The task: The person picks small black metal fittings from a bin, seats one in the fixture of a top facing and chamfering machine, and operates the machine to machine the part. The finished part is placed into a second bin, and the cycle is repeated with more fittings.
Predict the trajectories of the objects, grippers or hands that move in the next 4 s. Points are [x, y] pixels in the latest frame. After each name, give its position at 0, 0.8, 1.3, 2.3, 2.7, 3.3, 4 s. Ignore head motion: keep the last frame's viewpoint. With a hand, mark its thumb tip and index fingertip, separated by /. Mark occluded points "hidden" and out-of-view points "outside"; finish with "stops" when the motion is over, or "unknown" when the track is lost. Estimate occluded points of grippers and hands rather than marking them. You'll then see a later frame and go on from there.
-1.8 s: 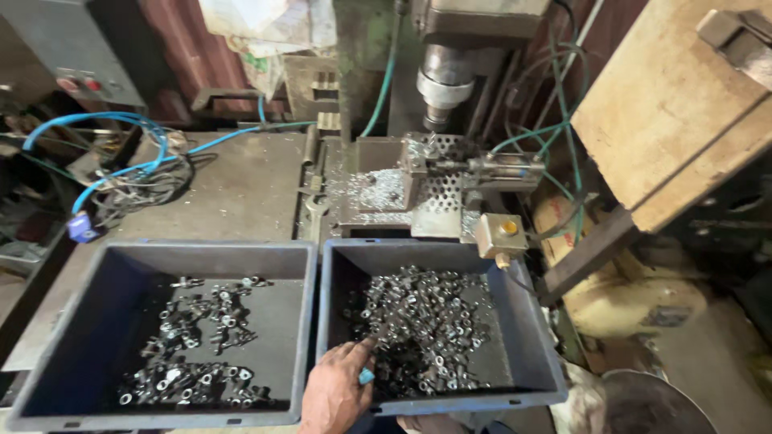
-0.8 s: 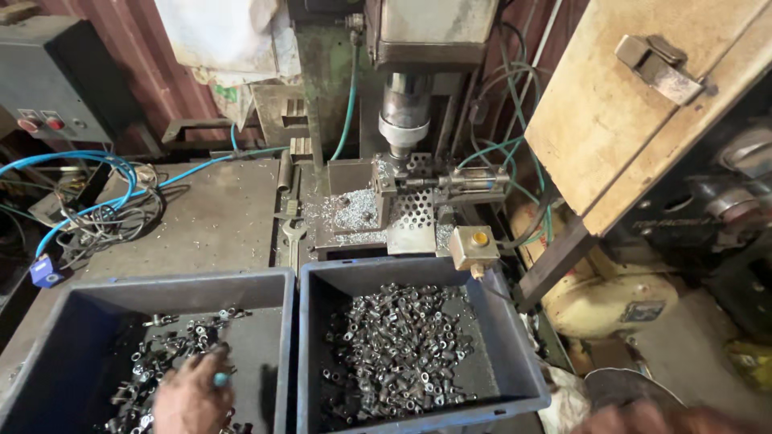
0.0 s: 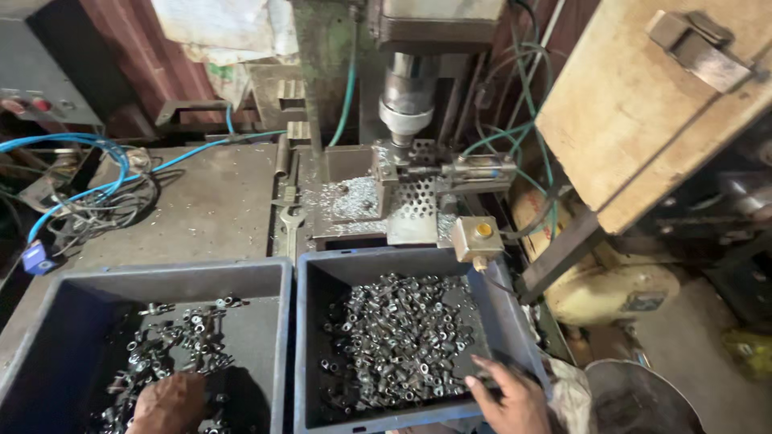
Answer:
blue-handled screwdriver: hidden [175, 364] [362, 366] [343, 357] [350, 357] [400, 198] [339, 234]
small black metal fitting: hidden [227, 368] [404, 412] [523, 345] [529, 328] [499, 335] [501, 326]
left hand: [191, 397]/[191, 397] [217, 390]/[211, 372] [379, 422]/[375, 402] [337, 401]/[336, 348] [340, 378]/[340, 355] [382, 198]/[375, 204] [346, 264]/[349, 249]
right hand: [470, 381]/[476, 358] [471, 382]/[479, 347] [409, 428]/[401, 407] [533, 351]/[528, 336] [535, 336]/[535, 328] [501, 350]/[500, 339] [507, 337]/[505, 327]

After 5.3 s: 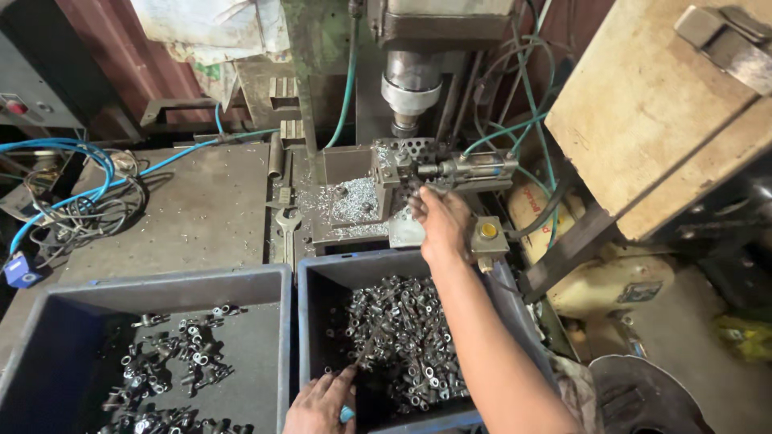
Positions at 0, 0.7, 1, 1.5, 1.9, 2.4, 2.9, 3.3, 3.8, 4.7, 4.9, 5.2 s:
blue-handled screwdriver: [357, 371] [356, 377] [332, 352] [179, 325] [169, 341] [161, 351] [163, 348] [136, 347] [277, 364] [372, 352] [360, 369] [360, 370]
small black metal fitting: [413, 188] [403, 169] stops
small black metal fitting: hidden hidden hidden hidden hidden hidden hidden [186, 363] [337, 372] [450, 353] [503, 337] [511, 324]
left hand: [350, 398]/[350, 366] [351, 393]/[353, 363] [331, 379]/[324, 357] [187, 360]/[186, 348] [190, 369]/[185, 378] [188, 377]/[181, 379] [192, 370]/[183, 367] [187, 370]/[197, 354] [310, 373]/[312, 363] [363, 389]/[365, 354] [345, 390]/[355, 360] [351, 383]/[358, 361]
right hand: [423, 190]/[425, 188] [465, 224]/[470, 212] [493, 275]/[505, 251] [500, 356]/[526, 321] [529, 346]/[555, 315] [522, 349]/[523, 333] [511, 349]/[512, 335] [443, 379]/[437, 359] [397, 381]/[386, 377] [457, 357]/[456, 340] [505, 339]/[505, 321] [507, 337]/[514, 319]

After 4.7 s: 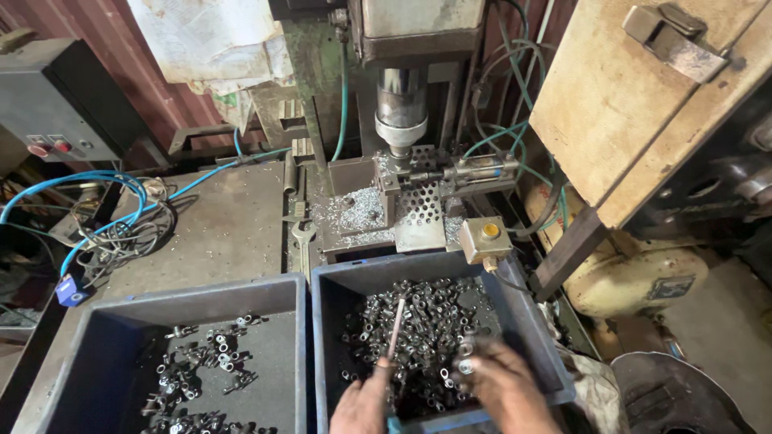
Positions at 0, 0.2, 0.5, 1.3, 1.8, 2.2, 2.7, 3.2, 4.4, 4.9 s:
blue-handled screwdriver: [391, 362] [381, 381] [380, 380] [396, 191] [357, 367] [372, 359] [373, 362] [368, 359] [215, 329] [199, 352]
small black metal fitting: [466, 359] [520, 341] [529, 328] [504, 337] [474, 294] [414, 189] [411, 184] stops
left hand: [383, 399]/[384, 365] [367, 401]/[376, 371] [372, 393]/[377, 371] [379, 195]/[377, 194] [361, 367]/[359, 350] [368, 375]/[368, 352] [368, 378]/[369, 355] [364, 375]/[366, 350] [233, 349]/[230, 350] [228, 362]/[221, 354]
right hand: [475, 364]/[473, 347] [523, 344]/[522, 327] [526, 342]/[533, 324] [505, 356]/[505, 344] [486, 307]/[481, 296] [427, 194]/[428, 192] [426, 185]/[426, 183] [443, 228]/[445, 205] [518, 349]/[534, 331] [496, 382]/[505, 351]

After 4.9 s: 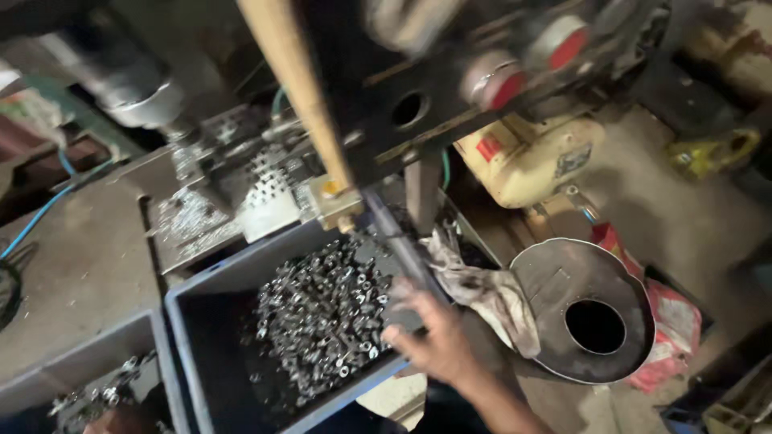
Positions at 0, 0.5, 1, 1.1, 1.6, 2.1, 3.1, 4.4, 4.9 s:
blue-handled screwdriver: [103, 403] outside outside outside [133, 426] [130, 431] [141, 416] [104, 407] [116, 397]
small black metal fitting: hidden hidden [175, 401] [181, 398] [187, 398] [183, 399] [192, 394] [164, 377] [173, 373]
left hand: [148, 396]/[141, 390] [163, 401]/[149, 398] [178, 412]/[170, 411] [184, 410]/[176, 407] [185, 410]/[181, 411] [181, 412]/[176, 411] [199, 405]/[185, 406] [168, 388]/[158, 388] [175, 389]/[167, 385]
right hand: [393, 329]/[399, 293] [385, 341]/[384, 307] [388, 308]/[390, 282] [390, 302]/[393, 276] [400, 297]/[402, 271] [437, 319]/[434, 301] [535, 382]/[546, 367] [399, 426]/[423, 404] [415, 431]/[421, 410]

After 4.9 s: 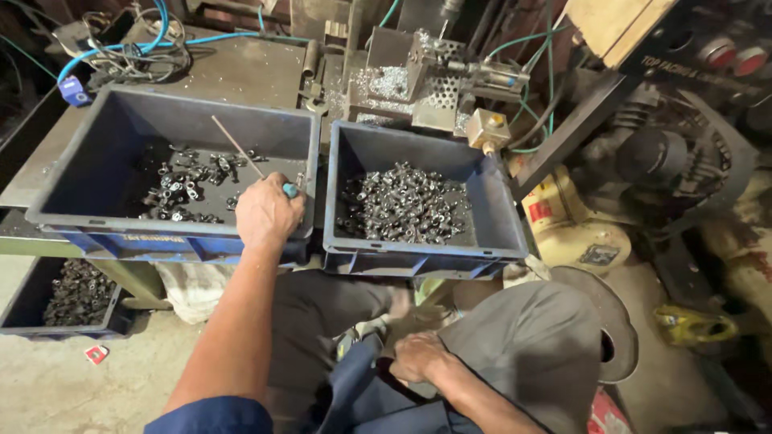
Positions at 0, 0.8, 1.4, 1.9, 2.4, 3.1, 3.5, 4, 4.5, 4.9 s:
blue-handled screwdriver: [258, 170] [249, 182] [229, 187] [431, 187] [402, 118] [426, 55] [420, 68] [369, 130] [357, 165] [362, 163]
small black metal fitting: [299, 183] [294, 189] [287, 185] [467, 196] [472, 208] [467, 203] [468, 202] [472, 203] [454, 163] [439, 83]
left hand: [296, 193]/[285, 189] [296, 198]/[285, 197] [288, 194]/[281, 193] [459, 214]/[452, 206] [403, 134]/[403, 110] [418, 55]/[416, 57] [421, 80]/[415, 84] [398, 147]/[398, 140] [353, 188]/[358, 170] [358, 187]/[364, 169]
right hand: [397, 366]/[405, 357] [471, 220]/[461, 200] [422, 229]/[415, 210] [440, 231]/[439, 208] [452, 228]/[455, 213] [459, 225]/[457, 219] [461, 222]/[459, 218] [466, 224]/[465, 218] [463, 180]/[457, 175] [450, 89]/[451, 90]

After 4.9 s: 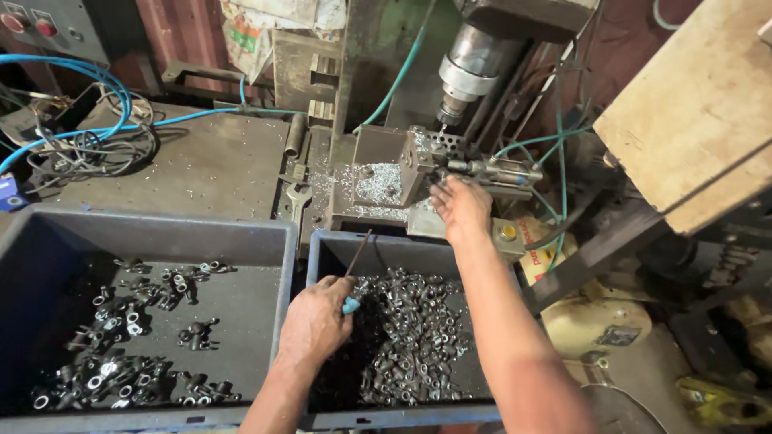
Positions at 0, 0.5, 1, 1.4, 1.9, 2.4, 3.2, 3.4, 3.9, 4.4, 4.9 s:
blue-handled screwdriver: [349, 276] [348, 275] [342, 274] [337, 273] [224, 263] [169, 295] [198, 271] [358, 287] [397, 302] [290, 291] [270, 286]
small black metal fitting: hidden hidden hidden hidden hidden hidden [235, 285] [394, 310] [430, 329] [458, 320] [490, 301]
left hand: [343, 307]/[352, 283] [346, 307]/[354, 282] [342, 306]/[347, 284] [334, 304]/[340, 278] [226, 291]/[230, 271] [185, 333]/[178, 331] [249, 297]/[243, 288] [388, 324]/[385, 310] [421, 339]/[418, 323] [319, 313]/[309, 294] [299, 304]/[283, 287]
right hand: [449, 178]/[450, 178] [448, 170]/[446, 170] [495, 242]/[506, 223] [508, 311]/[503, 276] [464, 330]/[445, 317] [445, 355]/[434, 335] [428, 354]/[430, 324] [430, 356]/[428, 319] [429, 353]/[427, 329] [455, 331]/[455, 313] [488, 318]/[492, 304]

